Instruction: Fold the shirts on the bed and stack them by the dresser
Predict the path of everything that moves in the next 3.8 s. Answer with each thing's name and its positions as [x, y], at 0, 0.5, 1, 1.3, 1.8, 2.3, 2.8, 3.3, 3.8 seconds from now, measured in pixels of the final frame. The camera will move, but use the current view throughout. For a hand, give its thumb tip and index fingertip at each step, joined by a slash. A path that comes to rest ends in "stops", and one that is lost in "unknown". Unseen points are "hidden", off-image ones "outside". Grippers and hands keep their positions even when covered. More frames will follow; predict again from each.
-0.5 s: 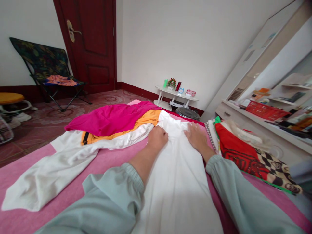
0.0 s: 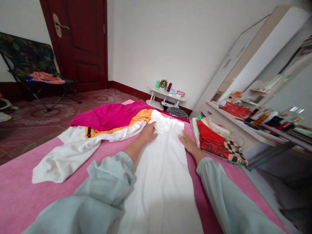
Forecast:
white T-shirt with blue print: [162, 169] [159, 189] [159, 191] [159, 191] [159, 195] [156, 201] [154, 206] [157, 206] [158, 193]
left hand: [157, 134]/[156, 123] [158, 149]/[159, 142] [160, 158]/[165, 147] [158, 157]/[165, 148] [158, 155]/[163, 154] [158, 155]/[163, 154] [163, 160]/[164, 155] [166, 169]/[165, 155] [163, 161]/[165, 154]
right hand: [179, 135]/[182, 131] [187, 150]/[186, 142] [186, 154]/[180, 149] [187, 154]/[181, 149] [167, 168]/[164, 166] [161, 206]/[153, 206] [155, 195]/[147, 198] outside [159, 184]/[153, 181]

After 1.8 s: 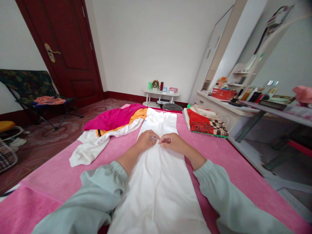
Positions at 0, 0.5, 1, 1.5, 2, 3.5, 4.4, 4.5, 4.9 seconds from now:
white T-shirt with blue print: [159, 166] [157, 169] [156, 172] [157, 169] [157, 162] [160, 150] [158, 149] [159, 149] [160, 155]
left hand: [155, 140]/[159, 139] [155, 140]/[159, 139] [159, 143]/[160, 140] [162, 148]/[161, 139] [159, 143]/[160, 138] [170, 151]/[172, 141] [170, 150]/[171, 140] [170, 150]/[171, 141] [165, 145]/[168, 139]
right hand: [162, 145]/[159, 145] [159, 168]/[154, 169] [154, 162]/[149, 165] [160, 191]/[153, 196] [154, 151]/[150, 152] [179, 130]/[177, 128] [167, 125]/[169, 121] [167, 126]/[170, 122] [171, 138]/[171, 132]

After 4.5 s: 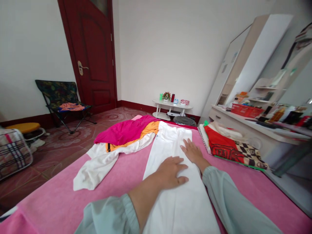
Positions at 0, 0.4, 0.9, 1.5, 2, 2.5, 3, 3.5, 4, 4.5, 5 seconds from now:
white T-shirt with blue print: [172, 174] [175, 185] [174, 192] [176, 198] [177, 202] [191, 210] [174, 158] [174, 160] [174, 158] [175, 158] [178, 155]
left hand: [188, 182]/[189, 167] [182, 173]/[185, 165] [140, 193]/[156, 188] outside [140, 222]/[144, 227] [162, 192]/[154, 192] [160, 145]/[155, 140] [160, 143]/[160, 136] [163, 138]/[162, 131] [179, 151]/[175, 142] [171, 161]/[168, 150]
right hand: [182, 145]/[184, 140] [188, 162]/[187, 153] [213, 226]/[200, 201] outside/[195, 224] outside/[195, 230] [225, 185]/[218, 194] [190, 154]/[188, 148] [188, 148]/[186, 143] [190, 145]/[189, 139] [180, 145]/[182, 139] [190, 157]/[191, 150]

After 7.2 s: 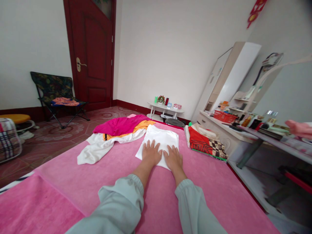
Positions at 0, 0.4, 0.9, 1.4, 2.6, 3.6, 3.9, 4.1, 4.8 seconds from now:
white T-shirt with blue print: [160, 146] [160, 146] [158, 147] [164, 146] [165, 146] [163, 158] [165, 162] stops
left hand: [162, 150]/[159, 143] [158, 150]/[156, 143] [146, 146]/[141, 141] [157, 150]/[157, 147] [158, 150]/[162, 148] [178, 166]/[178, 166] [162, 157]/[159, 147] unknown
right hand: [165, 151]/[169, 146] [165, 151]/[169, 146] [166, 152]/[168, 146] [166, 152]/[168, 147] [162, 126]/[162, 127] [178, 147]/[179, 142] [170, 156]/[173, 149] stops

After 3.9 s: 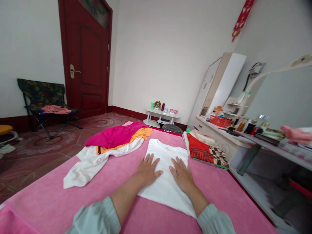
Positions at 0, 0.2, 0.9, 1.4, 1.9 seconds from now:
right hand: [171, 168]/[173, 160] [171, 167]/[173, 160] [172, 168]/[173, 160] [172, 167]/[170, 160] [173, 157]/[176, 151]

